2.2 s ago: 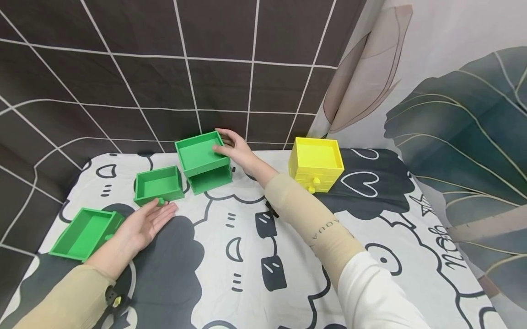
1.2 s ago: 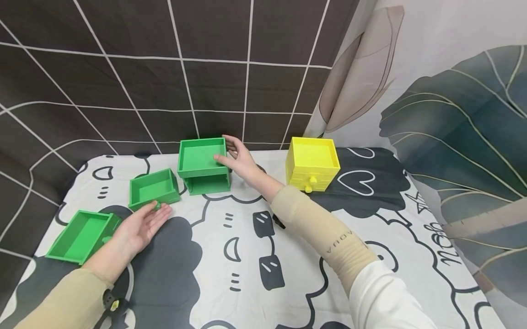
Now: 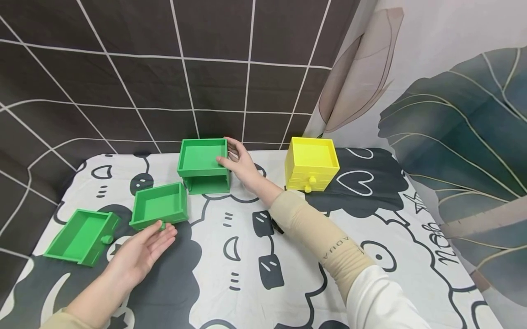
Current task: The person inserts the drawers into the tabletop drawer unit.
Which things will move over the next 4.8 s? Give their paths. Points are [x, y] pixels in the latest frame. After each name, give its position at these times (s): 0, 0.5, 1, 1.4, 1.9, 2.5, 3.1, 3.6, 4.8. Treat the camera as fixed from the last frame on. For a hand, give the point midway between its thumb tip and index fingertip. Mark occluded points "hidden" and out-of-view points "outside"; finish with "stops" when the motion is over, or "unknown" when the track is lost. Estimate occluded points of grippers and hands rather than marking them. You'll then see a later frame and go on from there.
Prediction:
green drawer with knob: [160, 206] [175, 206] [195, 202] [200, 199] [200, 195] [203, 193] [204, 187] [205, 182] [204, 178]
left hand: [165, 223] [180, 226] [199, 222] [204, 219] [206, 214] [209, 210] [211, 199] [212, 188] [212, 182]

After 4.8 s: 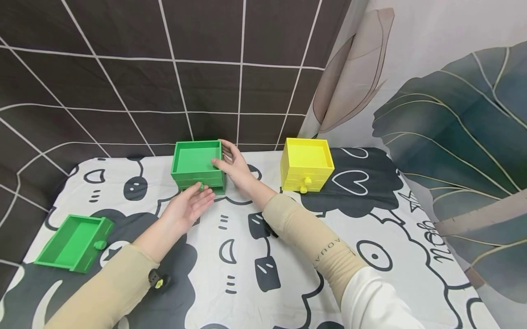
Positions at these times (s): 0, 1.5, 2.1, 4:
left hand: [206, 184] [186, 224] [167, 229] [107, 241]

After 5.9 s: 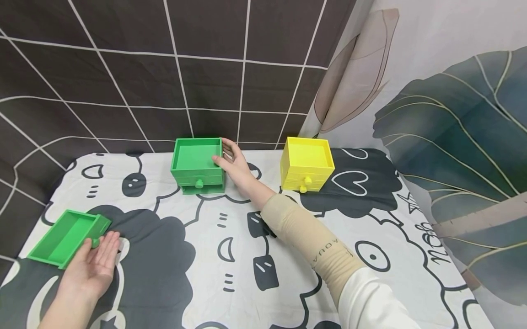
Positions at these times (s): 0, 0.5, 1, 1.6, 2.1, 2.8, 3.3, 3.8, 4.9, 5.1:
green drawer with knob: hidden hidden [92, 230] [122, 223] [140, 220] [167, 215] [184, 212] [195, 208] [201, 204] [201, 204]

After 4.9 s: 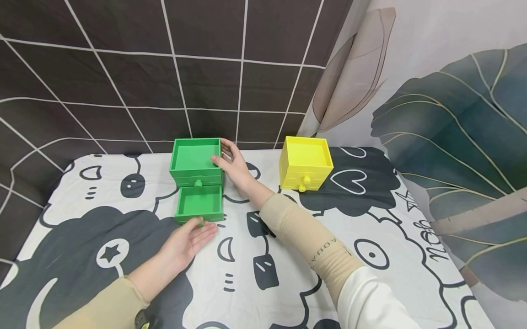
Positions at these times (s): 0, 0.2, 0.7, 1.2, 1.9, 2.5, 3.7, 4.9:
green drawer with knob: [200, 204] [200, 204] [200, 203] [199, 202] [199, 197] [200, 193] [201, 189] [200, 189]
left hand: [208, 221] [208, 221] [207, 220] [205, 217] [209, 209] [208, 199] [207, 190] unknown

